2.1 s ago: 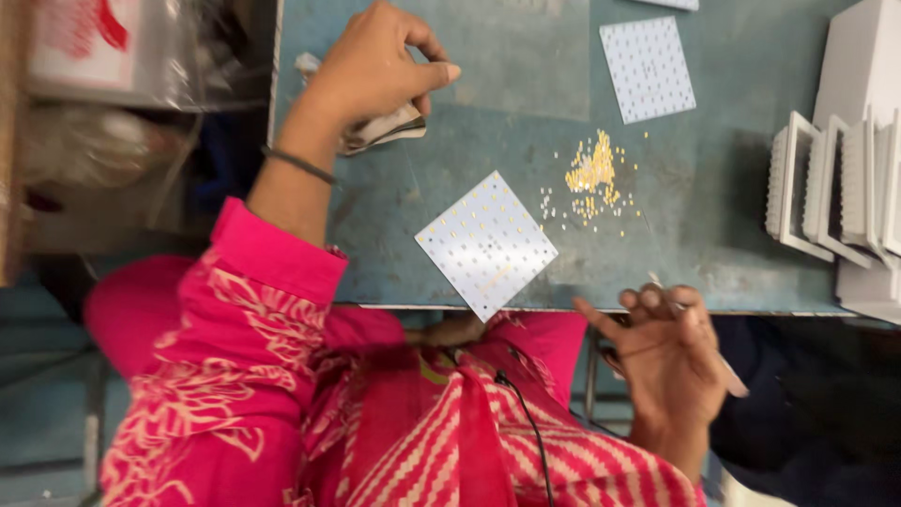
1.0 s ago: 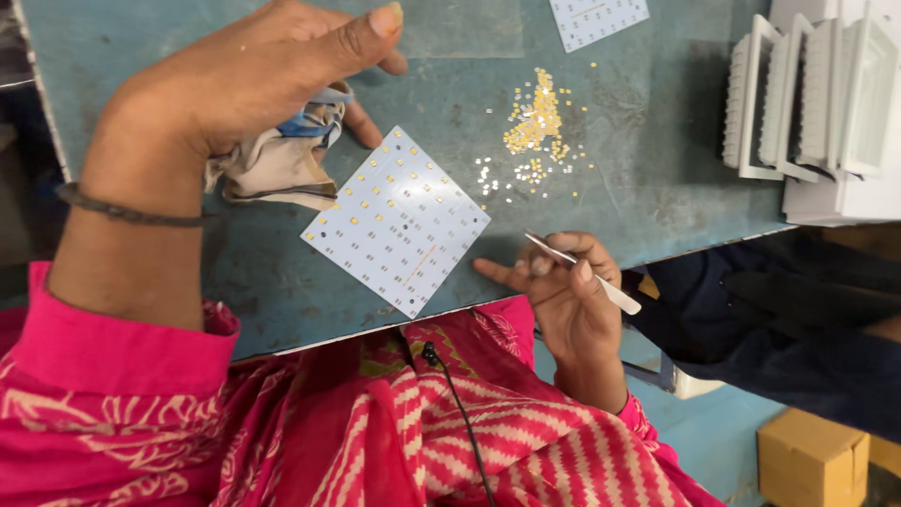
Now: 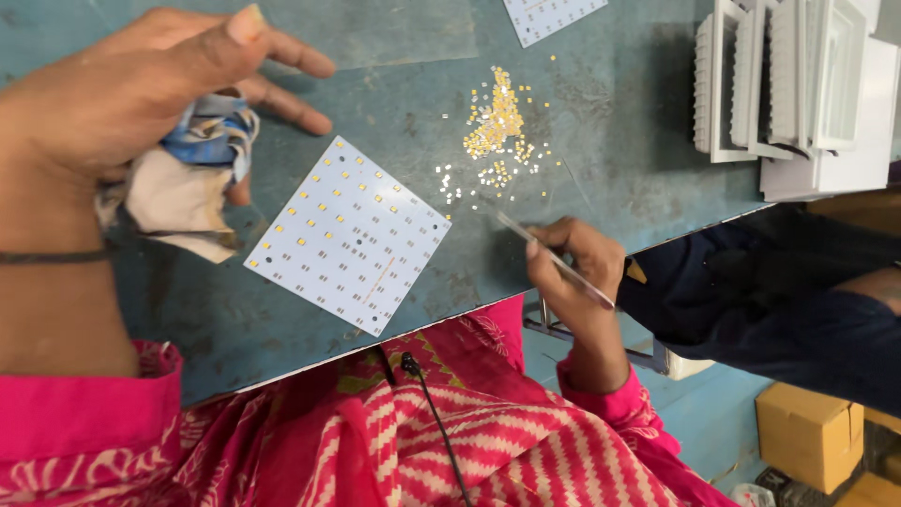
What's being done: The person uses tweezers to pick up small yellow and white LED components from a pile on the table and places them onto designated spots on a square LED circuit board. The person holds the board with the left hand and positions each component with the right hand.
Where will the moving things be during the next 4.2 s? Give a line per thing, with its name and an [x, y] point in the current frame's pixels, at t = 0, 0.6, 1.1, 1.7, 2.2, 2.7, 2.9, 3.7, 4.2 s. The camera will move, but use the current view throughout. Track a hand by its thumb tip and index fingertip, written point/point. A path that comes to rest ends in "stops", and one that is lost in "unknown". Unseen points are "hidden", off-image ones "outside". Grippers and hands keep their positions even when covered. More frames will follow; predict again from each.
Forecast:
metal tweezers: [555, 261] [547, 250] [435, 306] [348, 334] [559, 229] [566, 218] [563, 218] stops
crumpled beige and blue cloth: [180, 177] [173, 186] [182, 195] [185, 201] [208, 197] [197, 199] [194, 200] stops
left hand: [254, 26]/[317, 77] [243, 48]/[306, 86] [229, 65]/[317, 112] [220, 76]/[300, 96] [313, 83]/[354, 115] [310, 86]/[349, 120] [310, 87]/[348, 117] [303, 86]/[345, 120] [312, 88]/[339, 119]
right hand: [528, 246]/[536, 243] [527, 232]/[539, 231] [410, 293]/[424, 286] [324, 323]/[324, 316] [542, 209]/[547, 210] [547, 199]/[555, 196] [544, 200]/[551, 193] [542, 198]/[549, 188] [537, 204]/[547, 192]

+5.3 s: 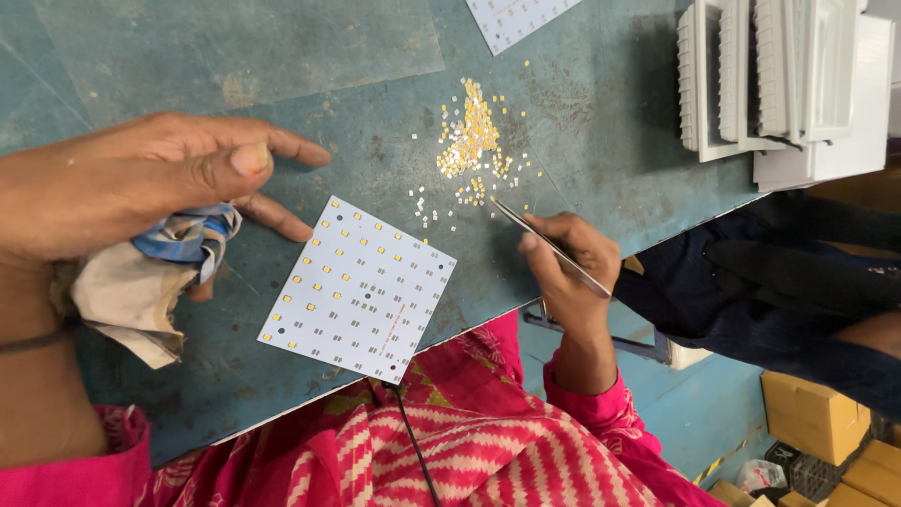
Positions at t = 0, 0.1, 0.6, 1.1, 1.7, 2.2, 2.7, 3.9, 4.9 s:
metal tweezers: [552, 248] [584, 257] [484, 317] [386, 355] [516, 258] [502, 261] [504, 254] [510, 236] [537, 244]
crumpled beige and blue cloth: [149, 279] [149, 275] [190, 250] [195, 242] [151, 245] [165, 241] [162, 241] [161, 242] [174, 247]
left hand: [276, 156]/[313, 164] [275, 154]/[300, 163] [301, 149]/[332, 159] [288, 155]/[325, 145] [276, 126]/[317, 130] [287, 128]/[325, 128] [280, 131]/[324, 132] [271, 124]/[316, 144] [299, 145]/[335, 146]
right hand: [530, 236]/[534, 228] [574, 241]/[566, 249] [461, 305]/[470, 299] [353, 345]/[354, 337] [492, 243]/[503, 241] [474, 253]/[494, 245] [476, 245]/[491, 237] [475, 221]/[480, 213] [511, 226]/[520, 223]

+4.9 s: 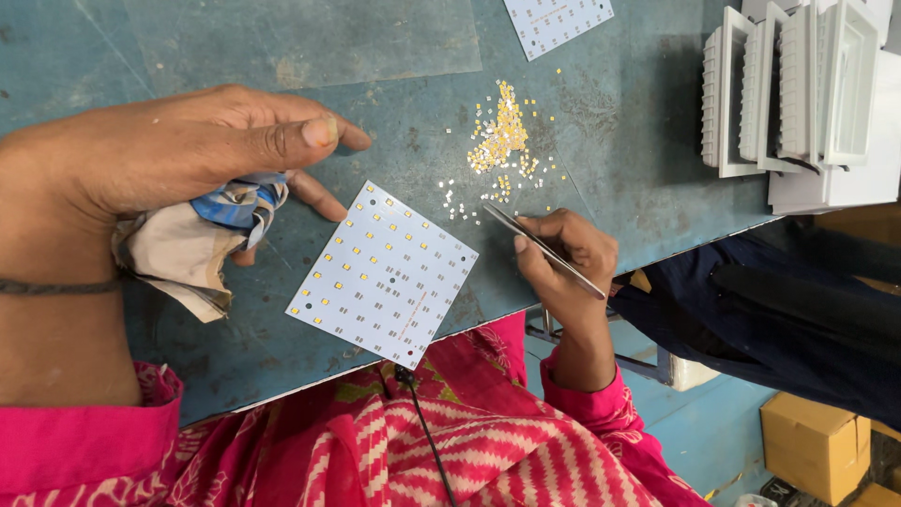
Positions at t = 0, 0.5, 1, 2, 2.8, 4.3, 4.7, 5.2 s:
crumpled beige and blue cloth: [194, 239] [191, 241] [190, 236] [185, 232] [182, 244] stops
right hand: [522, 233]/[530, 231] [534, 230]/[544, 233] [528, 232]/[541, 235] [503, 236]/[513, 230] [529, 233]/[542, 234] [511, 238]/[523, 229] [516, 232]/[525, 224] [522, 236]/[534, 235]

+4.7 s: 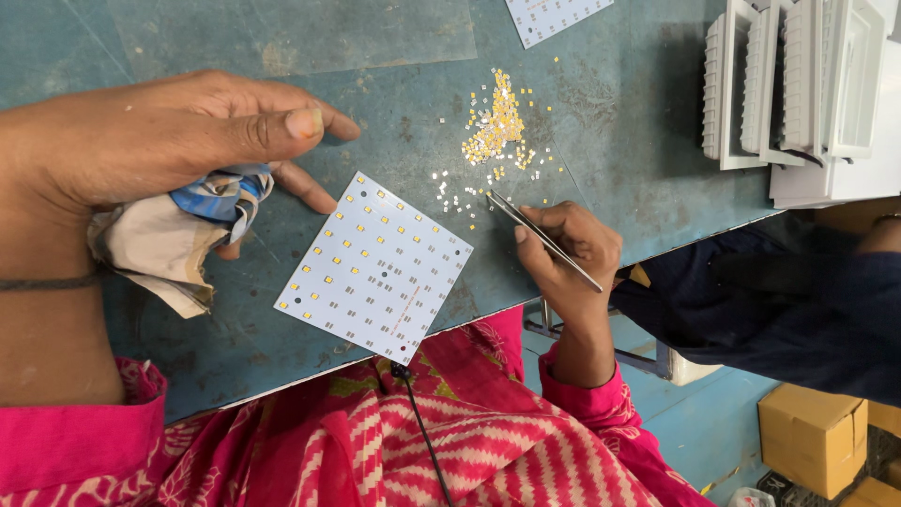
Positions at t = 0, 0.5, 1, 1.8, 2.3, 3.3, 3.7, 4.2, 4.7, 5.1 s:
metal tweezers: [545, 241] [556, 248] [544, 245] [528, 266] [541, 258] [542, 274] [546, 231] [539, 239] [529, 276] [501, 282]
crumpled beige and blue cloth: [177, 234] [177, 234] [177, 234] [188, 218] [180, 219] [185, 224] [165, 226] [167, 226] [181, 225] [180, 222]
right hand: [521, 226]/[530, 218] [526, 231]/[539, 230] [521, 231]/[534, 229] [498, 260]/[512, 250] [516, 249]/[528, 240] [512, 265]/[528, 261] [522, 216]/[529, 210] [512, 223]/[524, 218] [496, 257]/[509, 252] [468, 272]/[489, 266]

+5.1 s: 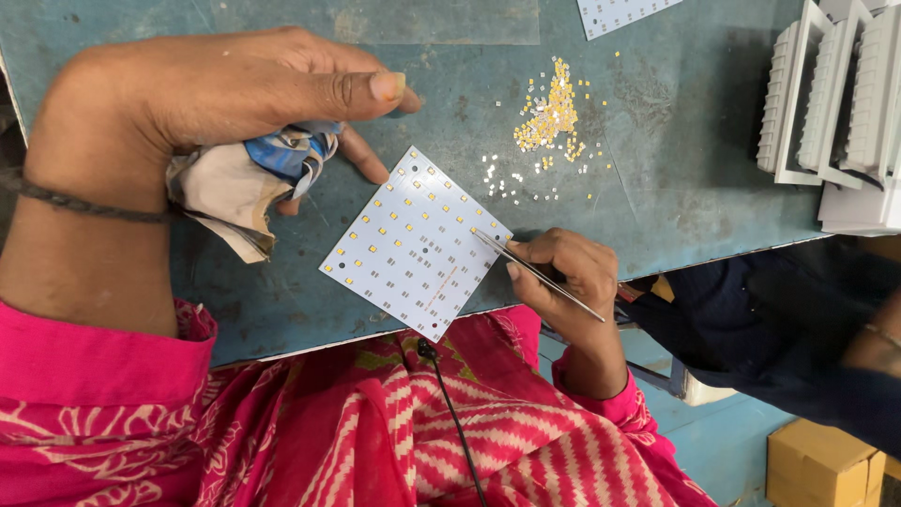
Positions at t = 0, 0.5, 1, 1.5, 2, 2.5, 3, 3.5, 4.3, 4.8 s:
metal tweezers: [539, 276] [612, 209] [577, 242] [570, 243] [575, 246] [560, 275] [574, 242] [572, 243] [537, 275] [592, 226]
crumpled beige and blue cloth: [246, 182] [233, 192] [225, 192] [227, 194] [234, 194] [249, 175] [246, 188] [246, 189] [257, 164] [238, 194]
left hand: [386, 98]/[403, 102] [372, 109]/[394, 116] [367, 107]/[390, 110] [371, 107]/[390, 109] [374, 110]/[395, 110] [389, 83]/[401, 105] [386, 104]/[407, 112] [387, 107]/[405, 112] [407, 79]/[385, 128] [379, 113]/[403, 118]
right hand: [507, 263]/[529, 259] [594, 186]/[596, 183] [556, 224]/[569, 222] [545, 232]/[564, 228] [550, 232]/[567, 233] [525, 262]/[555, 262] [554, 223]/[565, 221] [552, 227]/[565, 226] [502, 260]/[525, 255] [566, 201]/[572, 194]

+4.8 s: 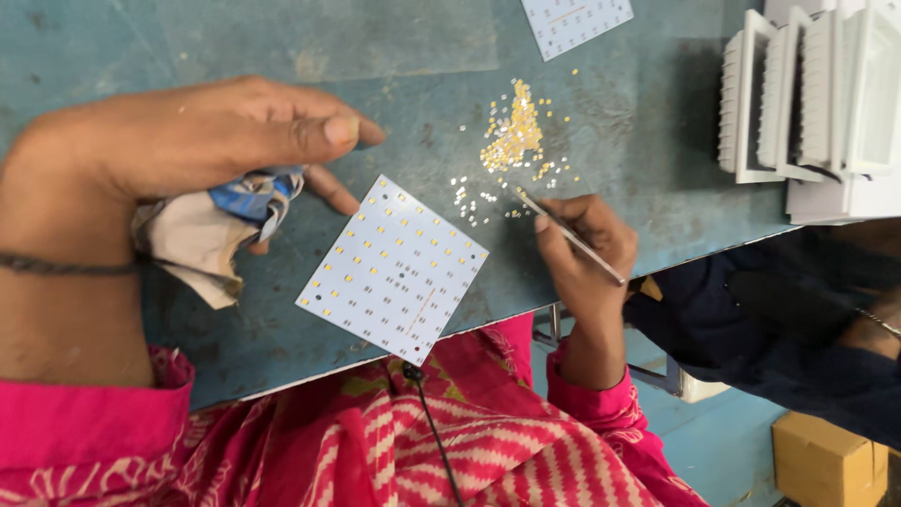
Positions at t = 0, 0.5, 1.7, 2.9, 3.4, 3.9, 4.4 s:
metal tweezers: [570, 237] [550, 232] [496, 274] [542, 232] [551, 254] [571, 259] [571, 246]
crumpled beige and blue cloth: [213, 228] [207, 231] [215, 196] [216, 223] [217, 224] [206, 228] [207, 229]
left hand: [345, 143]/[376, 143] [339, 146]/[365, 142] [352, 101]/[342, 154] [353, 139]/[378, 141] [352, 142]/[380, 145] [341, 147]/[365, 152] [343, 147]/[370, 144]
right hand: [543, 213]/[549, 206] [526, 216]/[534, 205] [465, 261]/[478, 254] [517, 217]/[523, 207] [527, 230]/[536, 232] [545, 238]/[553, 235] [550, 229]/[558, 222]

